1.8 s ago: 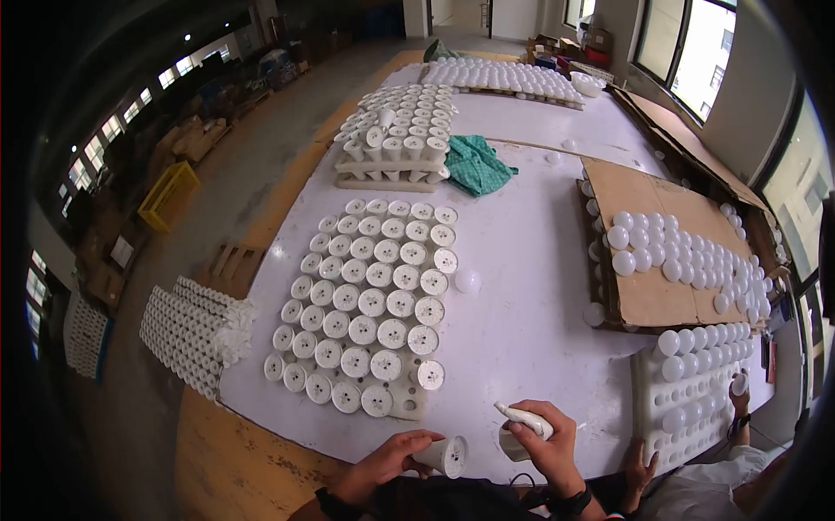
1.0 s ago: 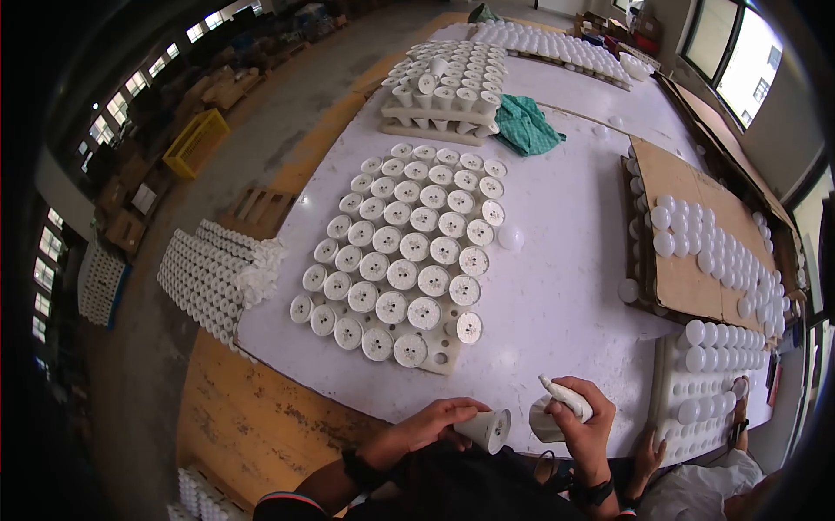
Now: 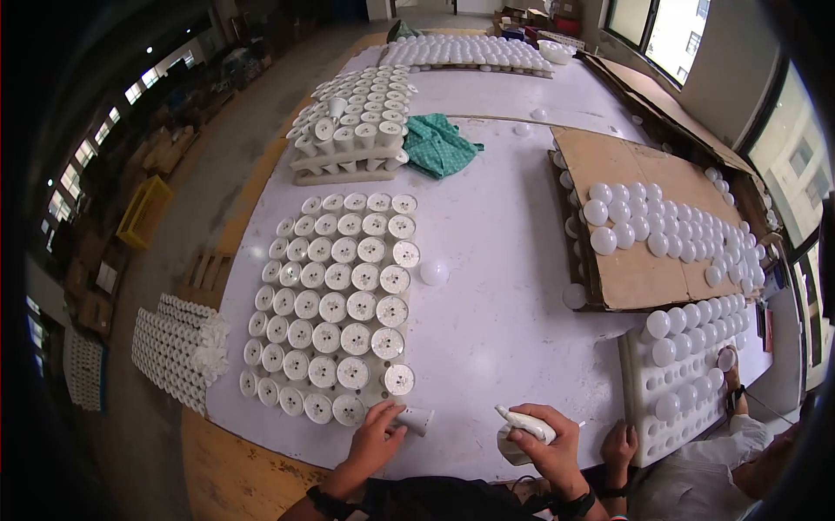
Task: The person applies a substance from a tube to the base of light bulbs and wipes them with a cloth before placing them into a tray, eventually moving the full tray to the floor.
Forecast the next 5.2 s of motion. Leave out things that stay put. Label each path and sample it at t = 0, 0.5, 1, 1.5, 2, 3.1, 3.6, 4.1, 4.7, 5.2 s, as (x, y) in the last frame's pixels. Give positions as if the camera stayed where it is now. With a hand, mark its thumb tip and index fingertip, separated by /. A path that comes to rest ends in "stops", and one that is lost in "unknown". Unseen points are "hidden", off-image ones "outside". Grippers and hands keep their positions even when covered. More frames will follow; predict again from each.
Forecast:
white glue squeeze bag: (527, 426) (560, 371) (553, 368) (537, 386) (538, 365) (508, 400) (428, 443) (378, 444) (397, 411) (381, 408)
white LED bulb body without dome: (406, 254) (407, 252) (419, 260) (398, 291) (406, 294) (354, 352) (245, 418) (214, 398) (211, 362) (218, 364)
left hand: (399, 425)/(398, 405) (414, 270)/(399, 232) (430, 280)/(411, 232) (408, 313)/(381, 253) (420, 317)/(399, 267) (376, 375)/(323, 315) (277, 432)/(219, 394) (233, 417)/(195, 372) (231, 379)/(197, 345) (244, 395)/(211, 332)
right hand: (509, 432)/(513, 412) (547, 374)/(549, 360) (540, 371)/(543, 357) (523, 393)/(524, 376) (523, 370)/(525, 356) (493, 411)/(494, 392) (412, 452)/(415, 432) (362, 448)/(363, 426) (379, 414)/(385, 395) (366, 412)/(379, 398)

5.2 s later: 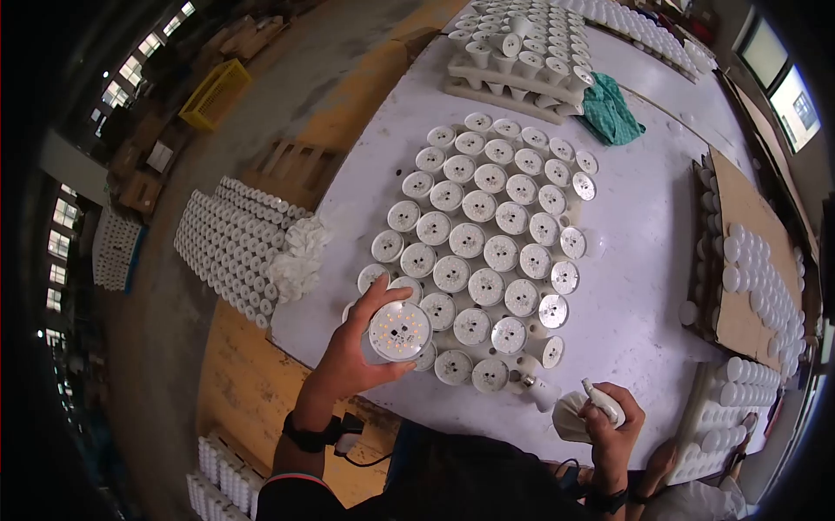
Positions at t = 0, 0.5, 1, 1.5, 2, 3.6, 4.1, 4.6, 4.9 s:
white glue squeeze bag: (600, 405) (607, 415) (604, 417) (602, 424) (604, 438) (668, 417) (679, 394) (675, 387) (672, 382)
white LED bulb body without dome: (398, 332) (410, 338) (407, 338) (406, 347) (385, 344) (426, 310) stops
left hand: (406, 366)/(378, 273) (417, 371)/(404, 284) (416, 379)/(394, 278) (414, 384)/(403, 295) (397, 367)/(371, 298) (576, 330)/(580, 318) unknown
right hand: (587, 409)/(593, 392) (591, 420)/(599, 400) (588, 423)/(596, 404) (585, 429)/(593, 410) (587, 440)/(594, 419) (658, 419)/(661, 404) (671, 398)/(673, 386) unknown

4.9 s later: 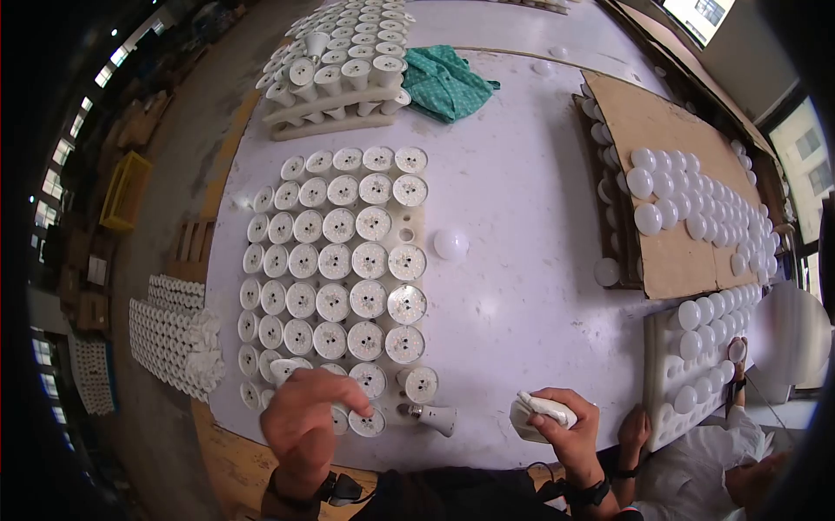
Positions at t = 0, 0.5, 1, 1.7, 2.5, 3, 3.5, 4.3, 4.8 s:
white glue squeeze bag: (548, 410) (550, 472) (564, 508) (569, 509) (493, 504) (456, 497) (466, 507) (468, 509) (407, 516)
white LED bulb body without dome: (438, 418) (445, 419) (447, 468) (444, 476) (291, 421) (288, 387) (276, 469) (293, 470) (342, 461)
white LED bulb body without dome: (284, 371) (284, 371) (284, 371) (284, 371) (284, 371) (298, 372) (302, 450) (325, 450) (370, 441)
left hand: (339, 441)/(342, 401) (438, 438)/(462, 422) (469, 490)/(463, 461) (467, 489)/(459, 475) (295, 433)/(265, 414) (292, 403)/(269, 382) (291, 466)/(278, 452) (309, 460)/(290, 445) (349, 458)/(330, 444)
right hand: (531, 417)/(535, 398) (531, 476)/(536, 457) (545, 511)/(554, 494) (550, 513)/(559, 497) (478, 508)/(490, 487) (440, 500)/(454, 480) (449, 509)/(457, 492) (449, 511)/(457, 493) (392, 520)/(387, 500)

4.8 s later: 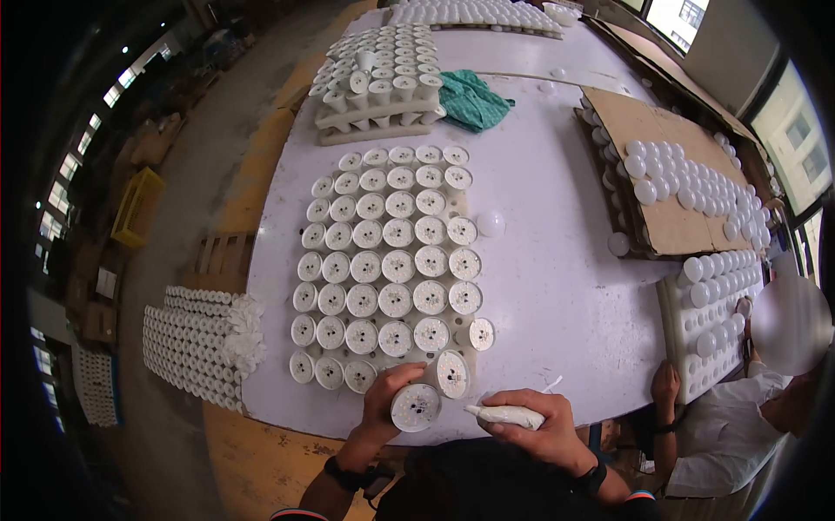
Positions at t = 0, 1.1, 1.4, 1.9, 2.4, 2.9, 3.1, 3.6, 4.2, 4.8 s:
white glue squeeze bag: (509, 417) (634, 404) (620, 417) (609, 422) (608, 422) (615, 433) (641, 415) (700, 382) (697, 376) (676, 370)
white LED bulb body without dome: (415, 408) (477, 404) (486, 427) (481, 431) (476, 419) (468, 439) (483, 403) (518, 363) (525, 368) (426, 381)
white LED bulb body without dome: (449, 374) (405, 327) stops
left hand: (427, 396)/(415, 373) (520, 401)/(540, 398) (523, 400)/(547, 415) (523, 406)/(544, 417) (536, 435)/(542, 405) (530, 450)/(524, 446) (539, 413)/(540, 385) (571, 361)/(579, 366) (599, 381)/(595, 365) (473, 396)/(454, 387)
right hand: (494, 427)/(488, 402) (615, 411)/(628, 380) (604, 420)/(620, 392) (599, 428)/(612, 396) (599, 426)/(609, 407) (604, 438)/(614, 424) (625, 424)/(626, 413) (693, 383)/(690, 377) (694, 375)/(688, 372) (672, 372)/(667, 369)

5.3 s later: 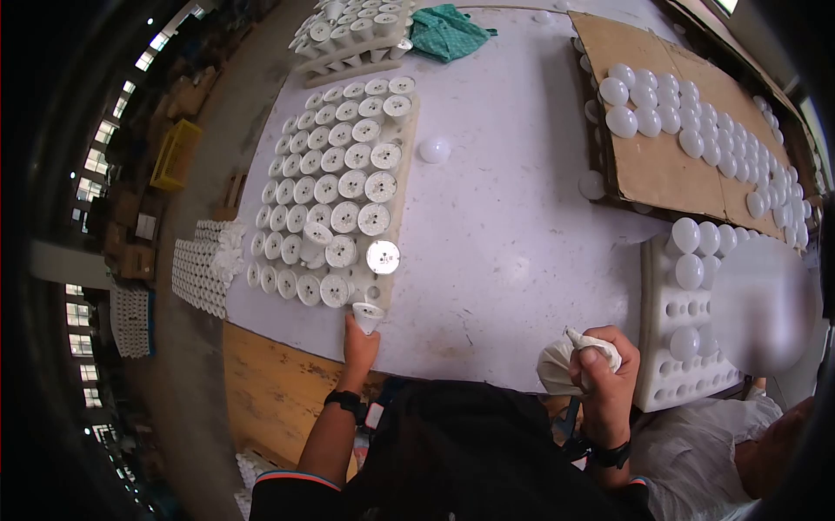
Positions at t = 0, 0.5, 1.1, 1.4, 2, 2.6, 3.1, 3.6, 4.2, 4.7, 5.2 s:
white glue squeeze bag: (591, 350) (608, 340) (613, 380) (564, 376) (447, 386) (571, 412) (656, 403) (636, 380) (479, 385) (425, 384) (420, 384)
white LED bulb body without dome: (367, 317) (380, 325) (535, 306) (696, 410) stops
white LED bulb body without dome: (334, 290) (334, 290) (334, 290) (334, 290) (337, 283) (437, 309) (599, 315) (560, 328) (396, 356) (372, 361) (372, 371)
left hand: (370, 330)/(354, 316) (368, 331)/(396, 338) (527, 334)/(523, 318) (422, 325)/(425, 319) (352, 295)/(341, 278) (444, 333)/(446, 299) (573, 334)/(571, 296) (514, 333)/(523, 296) (367, 313)/(418, 331) (356, 317)/(398, 342) (359, 327)/(402, 349)
right hand: (582, 350)/(579, 344) (603, 343)/(597, 335) (600, 388)/(600, 370) (549, 381)/(554, 365) (422, 390)/(424, 367) (553, 417)/(556, 390) (650, 406)/(654, 384) (627, 386)/(626, 362) (459, 384)/(466, 354) (421, 384)/(412, 350) (422, 386)/(411, 353)

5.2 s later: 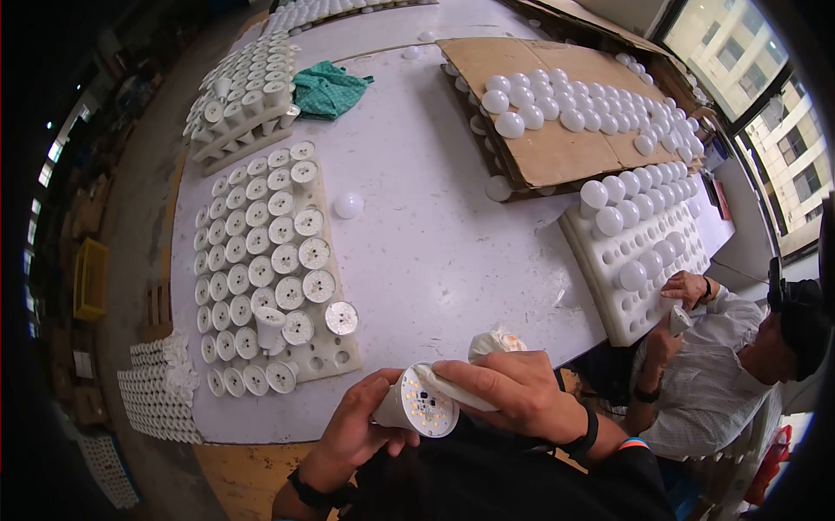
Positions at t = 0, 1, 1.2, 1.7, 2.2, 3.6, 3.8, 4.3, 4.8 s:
white glue squeeze bag: (463, 391) (471, 392) (474, 397) (495, 387) (563, 339) (458, 398) (455, 400) (439, 409) (432, 407)
white LED bulb body without dome: (269, 326) (269, 326) (269, 326) (269, 326) (269, 326) (342, 391) (359, 392) (392, 411) (395, 416)
white LED bulb body without dome: (417, 401) (433, 397) (433, 399) (421, 394) (476, 304) (485, 294) stops
left hand: (375, 374)/(418, 380) (379, 426)/(384, 389) (383, 429)/(383, 413) (388, 412)/(372, 398) (467, 312)/(463, 300) (363, 392)/(325, 360) (362, 413)/(349, 379) (340, 393)/(391, 396) (340, 393)/(392, 398)
right hand: (461, 396)/(447, 365) (456, 395)/(474, 383) (457, 400)/(471, 384) (472, 397)/(476, 381) (547, 346)/(546, 333) (443, 401)/(432, 376) (443, 405)/(429, 375) (437, 412)/(414, 380) (445, 408)/(414, 376)

